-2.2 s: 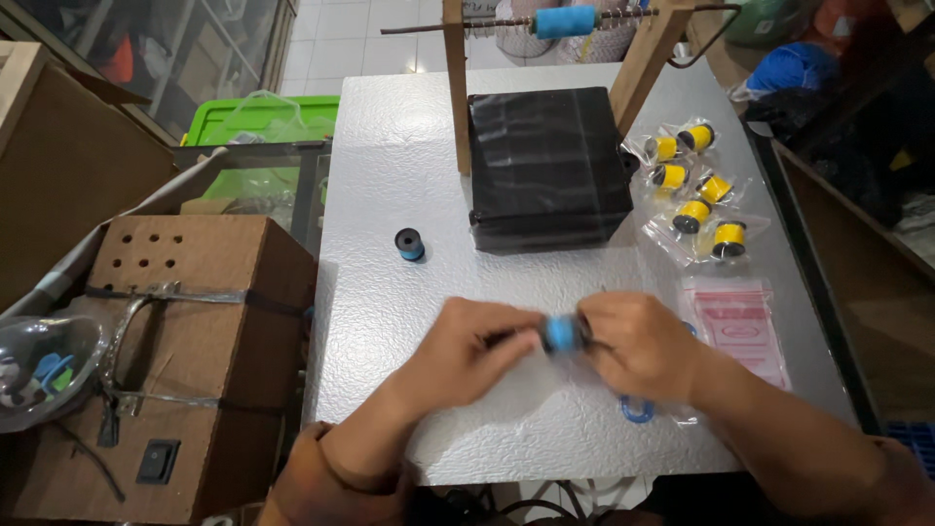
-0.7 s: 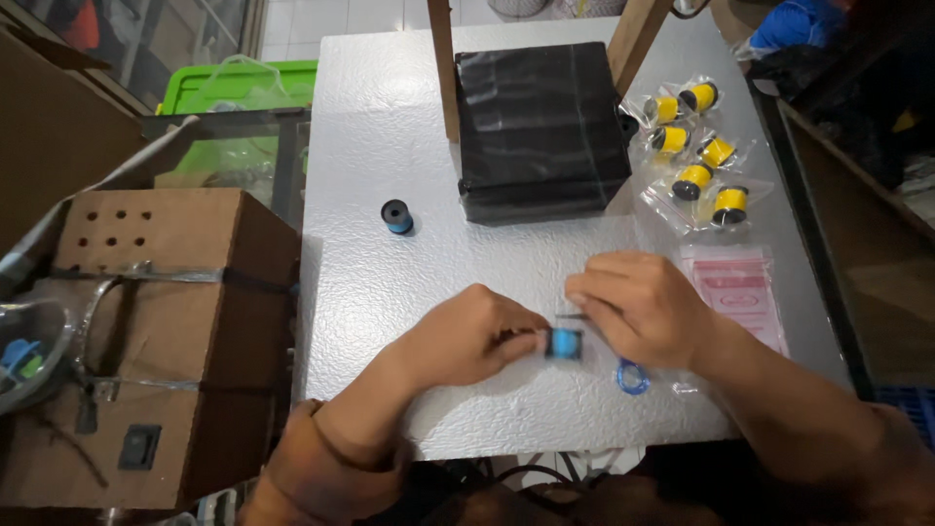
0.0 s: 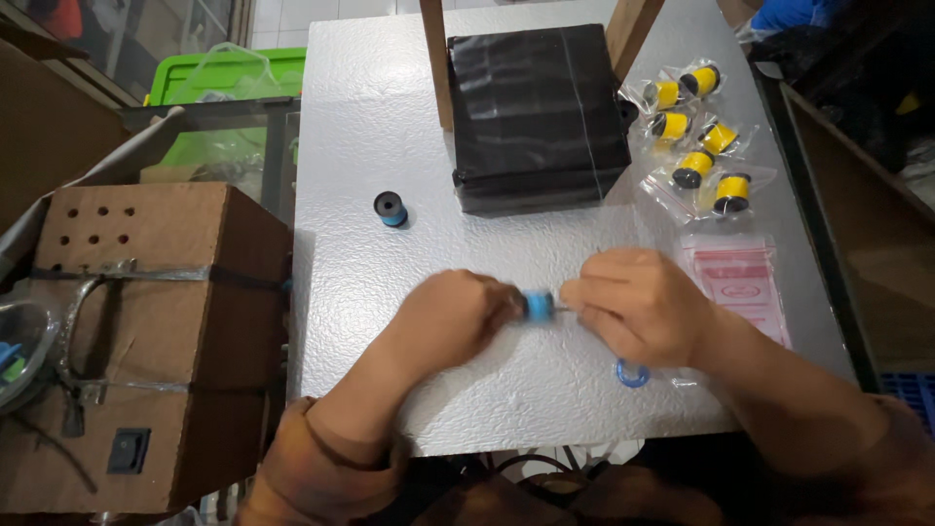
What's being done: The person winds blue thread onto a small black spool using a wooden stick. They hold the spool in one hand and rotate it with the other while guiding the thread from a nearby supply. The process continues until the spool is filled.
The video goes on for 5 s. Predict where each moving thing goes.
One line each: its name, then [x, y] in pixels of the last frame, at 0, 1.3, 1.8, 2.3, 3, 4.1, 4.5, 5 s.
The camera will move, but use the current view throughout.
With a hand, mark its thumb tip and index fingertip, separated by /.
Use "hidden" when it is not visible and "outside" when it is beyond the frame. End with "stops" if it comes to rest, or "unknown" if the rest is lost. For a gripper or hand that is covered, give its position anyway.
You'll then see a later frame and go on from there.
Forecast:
small black spool of blue thread on a stick: [538, 305] [567, 334] [552, 288] [539, 291] [535, 268] [536, 263] [542, 275] [536, 295]
left hand: [507, 312]/[517, 303] [545, 337]/[557, 324] [526, 299]/[539, 281] [517, 304]/[519, 288] [512, 285]/[514, 267] [516, 277]/[520, 257] [519, 284]/[525, 265] [505, 305]/[510, 299]
right hand: [571, 302]/[572, 312] [571, 284]/[558, 290] [557, 307]/[568, 322] [564, 308]/[557, 317] [557, 308]/[561, 326] [559, 307]/[559, 323] [563, 314]/[555, 323] [567, 304]/[555, 316]

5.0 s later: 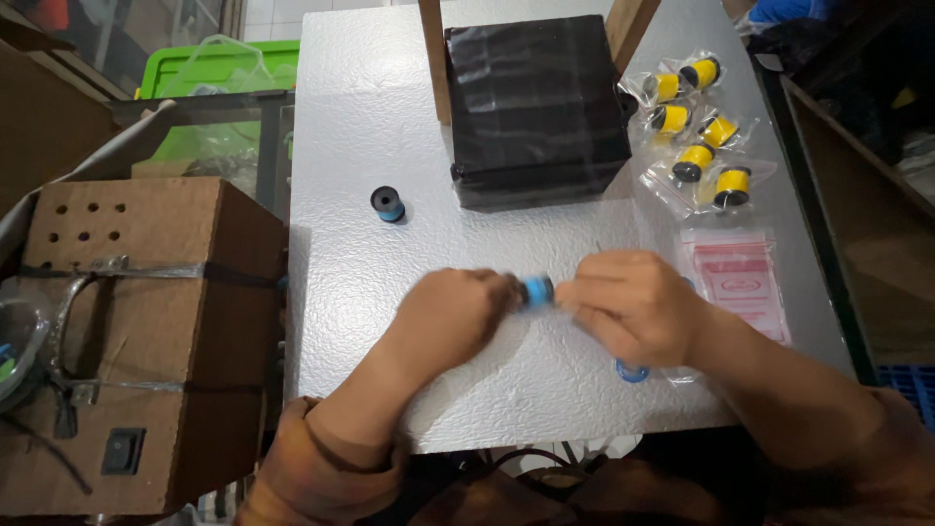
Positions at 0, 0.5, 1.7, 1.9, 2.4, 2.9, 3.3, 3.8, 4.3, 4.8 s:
small black spool of blue thread on a stick: [536, 291] [570, 339] [565, 341] [534, 270] [547, 334] [563, 350] [573, 348] [542, 279] [527, 283] [563, 338]
left hand: [505, 301]/[510, 294] [547, 341]/[559, 329] [545, 341]/[555, 329] [511, 285]/[514, 265] [530, 335]/[535, 331] [540, 349]/[554, 333] [550, 353]/[564, 333] [520, 293]/[527, 265] [497, 296]/[511, 280] [538, 339]/[549, 327]
right hand: [568, 300]/[555, 311] [573, 279]/[569, 288] [569, 287]/[568, 299] [556, 315]/[570, 333] [573, 293]/[566, 303] [570, 290]/[566, 305] [570, 289]/[564, 302] [557, 316]/[559, 327] [566, 313]/[560, 328] [568, 288]/[557, 296]

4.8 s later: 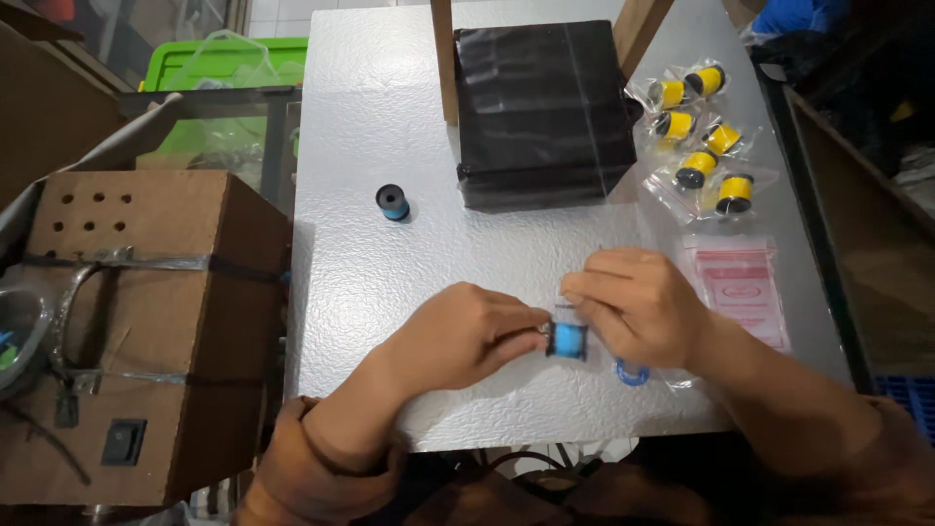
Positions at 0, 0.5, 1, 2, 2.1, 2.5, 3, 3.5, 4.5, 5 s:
small black spool of blue thread on a stick: [567, 340] [551, 290] [529, 274] [554, 304] [531, 271] [529, 273] [553, 318] [573, 327] [537, 281] [541, 302]
left hand: [542, 340]/[554, 329] [527, 302]/[537, 276] [503, 289]/[508, 273] [524, 312]/[540, 290] [506, 288]/[515, 267] [504, 291]/[507, 274] [534, 329]/[539, 313] [547, 331]/[564, 311] [515, 295]/[516, 276] [514, 310]/[525, 299]
right hand: [573, 291]/[562, 298] [559, 316]/[566, 330] [562, 322]/[569, 336] [571, 306]/[571, 320] [553, 319]/[559, 335] [549, 329]/[562, 345] [568, 299]/[560, 307] [578, 282]/[562, 295] [564, 324]/[550, 328] [571, 309]/[560, 316]

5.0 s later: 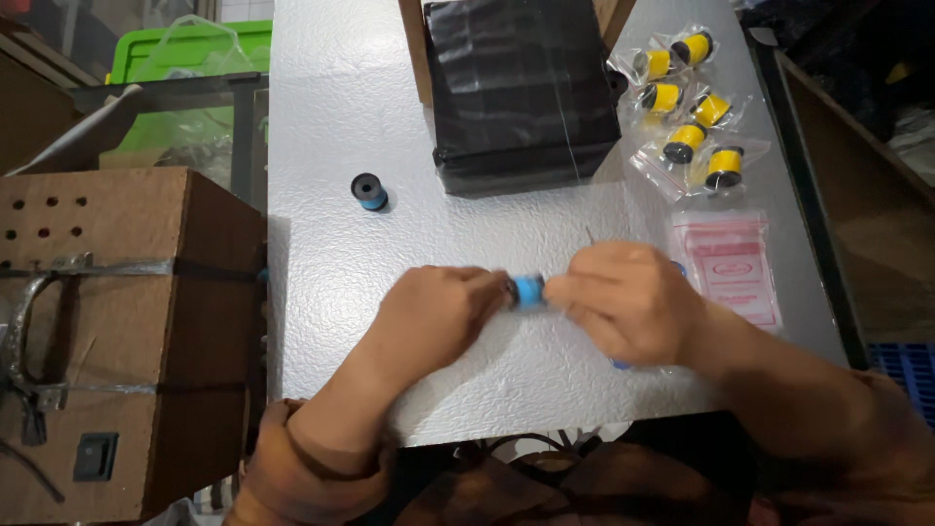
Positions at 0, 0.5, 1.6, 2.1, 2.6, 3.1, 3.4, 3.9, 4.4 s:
small black spool of blue thread on a stick: [527, 289] [555, 322] [527, 285] [544, 322] [555, 316] [533, 273] [558, 330] [543, 287] [517, 258]
left hand: [499, 299]/[511, 287] [531, 325]/[540, 314] [498, 296]/[505, 283] [521, 329]/[527, 316] [533, 321]/[546, 300] [504, 285]/[515, 265] [536, 332]/[551, 313] [512, 299]/[526, 273] [491, 273]/[497, 256]
right hand: [557, 297]/[546, 304] [572, 261]/[559, 264] [553, 299]/[543, 309] [556, 289]/[537, 294] [562, 277]/[543, 279] [552, 289]/[546, 302] [564, 272]/[551, 277] [557, 296]/[562, 304] [543, 310]/[548, 325]

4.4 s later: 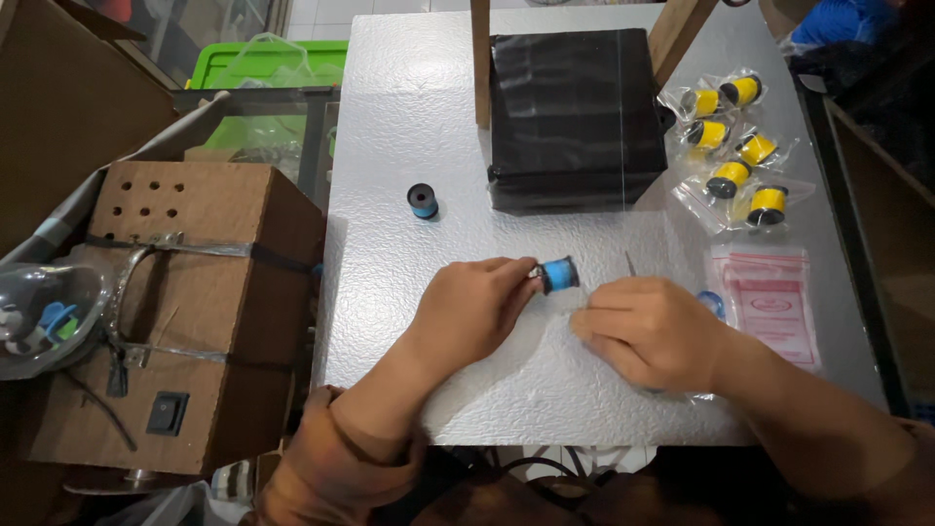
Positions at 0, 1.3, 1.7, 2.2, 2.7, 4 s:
small black spool of blue thread on a stick: [558, 275] [557, 283] [552, 289] [576, 327] [590, 340] [590, 328]
left hand: [533, 287]/[538, 272] [530, 295]/[538, 277] [524, 298]/[525, 289] [551, 334]/[560, 318] [565, 341]/[582, 325] [566, 332]/[580, 316]
right hand: [580, 326]/[583, 342] [592, 324]/[577, 329] [584, 324]/[575, 337] [599, 301]/[589, 306] [604, 289]/[591, 299] [606, 292]/[595, 300]

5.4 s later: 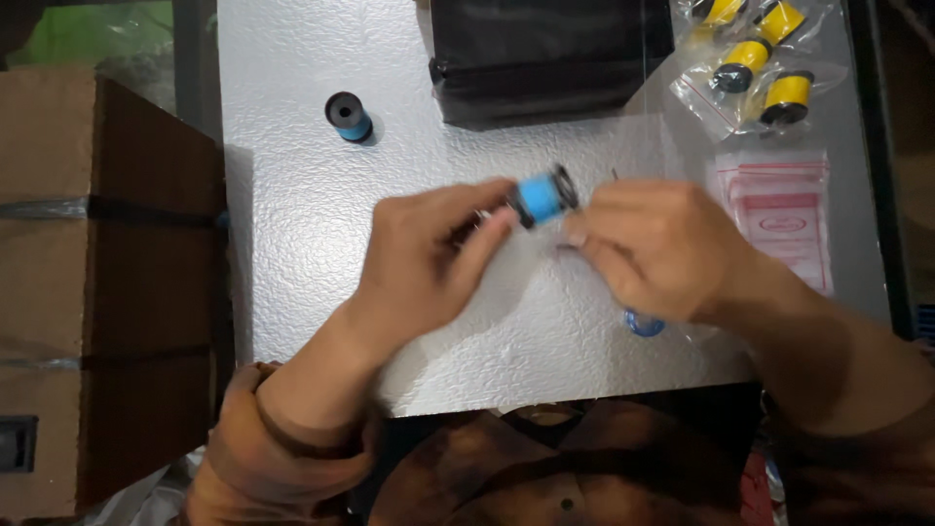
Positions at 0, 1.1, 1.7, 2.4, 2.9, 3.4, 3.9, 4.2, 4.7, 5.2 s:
small black spool of blue thread on a stick: [542, 197] [574, 275] [557, 293] [533, 259] [580, 305] [556, 243] [519, 213] [522, 212] [552, 282] [570, 283]
left hand: [513, 218]/[517, 189] [535, 284]/[560, 259] [524, 283]/[527, 294] [497, 265]/[508, 268] [550, 311]/[563, 304] [519, 255]/[535, 226] [492, 244]/[491, 234] [489, 230]/[500, 203] [518, 289]/[528, 276] [540, 289]/[557, 269]
right hand: [570, 242]/[581, 254] [565, 264]/[567, 249] [584, 239]/[578, 257] [572, 260]/[568, 270] [582, 238]/[581, 257] [584, 266]/[584, 272] [565, 267]/[559, 272] [551, 273]/[555, 294] [580, 248]/[565, 256] [575, 249]/[550, 262]

